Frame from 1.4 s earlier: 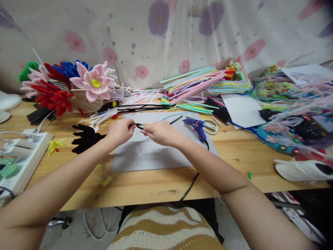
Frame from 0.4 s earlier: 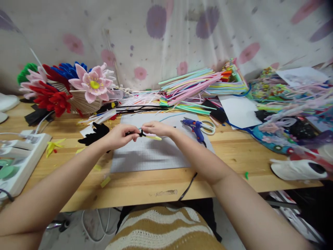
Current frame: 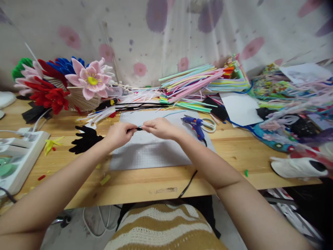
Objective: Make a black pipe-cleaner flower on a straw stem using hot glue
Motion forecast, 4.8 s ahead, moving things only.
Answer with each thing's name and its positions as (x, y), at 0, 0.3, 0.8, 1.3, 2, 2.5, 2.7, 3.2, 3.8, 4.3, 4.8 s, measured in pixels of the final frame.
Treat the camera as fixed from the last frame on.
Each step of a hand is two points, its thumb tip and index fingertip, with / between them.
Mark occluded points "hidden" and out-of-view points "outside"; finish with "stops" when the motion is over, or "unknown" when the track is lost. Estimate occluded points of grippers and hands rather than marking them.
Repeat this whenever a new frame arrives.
black pipe-cleaner flower on a straw stem: (89, 139) (98, 134) (102, 133) (101, 135) (100, 132) (106, 137) (101, 136) (103, 135) (104, 131) (108, 130) (102, 136)
left hand: (135, 130)/(138, 130) (138, 126)/(140, 127) (146, 125)/(146, 126) (143, 124)/(145, 125) (144, 124)/(146, 124) (145, 124)/(146, 128) (143, 125)/(145, 126) (143, 124)/(145, 125) (143, 127)/(146, 128) (148, 133)/(151, 134) (147, 129)/(149, 130)
right hand: (142, 127)/(148, 133) (142, 124)/(147, 130) (152, 113)/(156, 119) (150, 126)/(154, 133) (154, 120)/(156, 124) (153, 128)/(155, 134) (153, 125)/(156, 130) (152, 129)/(153, 136) (153, 129)/(153, 135) (158, 125)/(159, 129) (160, 126)/(161, 131)

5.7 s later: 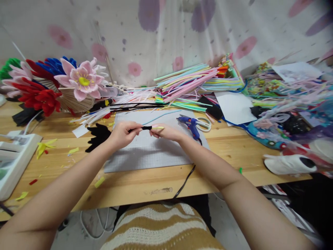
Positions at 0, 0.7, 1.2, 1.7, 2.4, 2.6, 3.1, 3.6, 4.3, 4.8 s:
black pipe-cleaner flower on a straw stem: (101, 135) (97, 137) (99, 143) (99, 146) (96, 144) (103, 135) (99, 136) (97, 145) (94, 147) (100, 142)
left hand: (140, 129)/(143, 130) (138, 130)/(140, 130) (151, 133)/(151, 131) (148, 130)/(149, 130) (146, 132)/(147, 132) (147, 133)/(151, 133) (148, 133)/(151, 134) (146, 129)/(148, 129) (146, 128)/(145, 129) (148, 127)/(151, 126)
right hand: (150, 130)/(151, 136) (147, 133)/(151, 140) (154, 129)/(158, 129) (157, 132)/(158, 135) (152, 130)/(155, 134) (152, 125)/(154, 128) (154, 124)/(157, 128) (153, 125)/(156, 131) (153, 123)/(154, 130) (150, 127)/(156, 129)

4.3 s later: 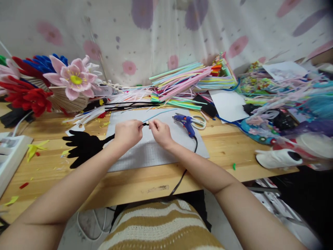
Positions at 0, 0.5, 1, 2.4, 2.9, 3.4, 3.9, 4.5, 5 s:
black pipe-cleaner flower on a straw stem: (88, 147) (94, 142) (95, 144) (99, 140) (94, 145) (96, 141) (95, 148) (92, 145) (95, 138)
left hand: (142, 126)/(141, 127) (143, 126)/(147, 125) (145, 130)/(147, 133) (150, 132)/(150, 136) (147, 126)/(149, 127) (148, 131)/(149, 132) (146, 126)/(147, 125) (145, 128)/(146, 131) (148, 129)/(148, 130)
right hand: (149, 122)/(150, 129) (146, 126)/(152, 128) (148, 121)/(153, 124) (150, 127)/(152, 131) (151, 128)/(152, 129) (152, 126)/(153, 127) (150, 128)/(150, 131) (151, 133)/(149, 128) (151, 128)/(153, 129)

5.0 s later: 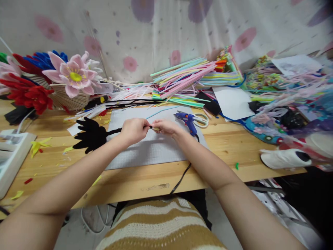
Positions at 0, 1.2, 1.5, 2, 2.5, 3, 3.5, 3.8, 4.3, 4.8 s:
black pipe-cleaner flower on a straw stem: (95, 135) (103, 129) (103, 125) (100, 141) (100, 139) (97, 127) (98, 130) (103, 128) (111, 119) (117, 110)
left hand: (148, 128)/(149, 128) (153, 123)/(153, 117) (154, 124)/(154, 120) (154, 124)/(151, 120) (154, 125)/(151, 118) (151, 126)/(152, 121) (152, 128)/(152, 123) (143, 124)/(137, 132) (146, 121)/(145, 121) (158, 124)/(158, 126)
right hand: (151, 127)/(154, 127) (156, 125)/(156, 125) (158, 127)/(158, 128) (157, 129)/(156, 124) (157, 123)/(155, 125) (155, 126)/(156, 127) (155, 127)/(156, 130) (158, 125)/(158, 129) (159, 123)/(157, 126) (161, 122)/(161, 125)

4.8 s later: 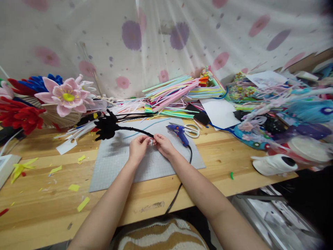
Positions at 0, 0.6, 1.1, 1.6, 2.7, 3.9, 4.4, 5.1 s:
black pipe-cleaner flower on a straw stem: (109, 126) (108, 124) (109, 127) (107, 132) (104, 140) (98, 129) (98, 131) (100, 129)
left hand: (151, 137)/(151, 139) (153, 137)/(153, 139) (138, 132)/(138, 137) (141, 137)/(140, 139) (130, 141)/(131, 142) (137, 140)/(129, 136) (114, 132)/(119, 131) (130, 139)/(118, 134)
right hand: (154, 136)/(154, 139) (155, 135)/(156, 139) (153, 139)/(154, 141) (154, 138)/(155, 140) (156, 137)/(156, 140) (149, 141)/(148, 147) (150, 142)/(150, 149) (127, 140)/(127, 142)

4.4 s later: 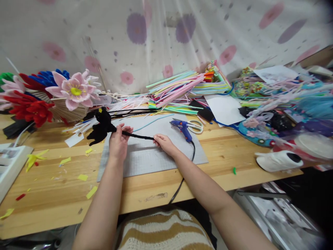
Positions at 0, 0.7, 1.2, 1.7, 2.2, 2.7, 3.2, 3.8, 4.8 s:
black pipe-cleaner flower on a straw stem: (105, 125) (106, 122) (105, 123) (104, 123) (107, 120) (108, 120) (101, 120) (98, 122) (100, 123)
left hand: (119, 126)/(124, 125) (135, 133)/(123, 128) (134, 134)/(123, 128) (127, 133)/(120, 128) (131, 134)/(123, 128) (131, 133)/(122, 128) (115, 129)/(116, 124) (122, 133)/(118, 127) (116, 130)/(118, 131)
right hand: (154, 137)/(153, 143) (132, 133)/(132, 136) (139, 124)/(144, 129) (144, 133)/(147, 136) (132, 135)/(132, 136) (133, 135)/(132, 136) (136, 143)/(136, 146) (140, 146)/(137, 144) (137, 126)/(138, 129)

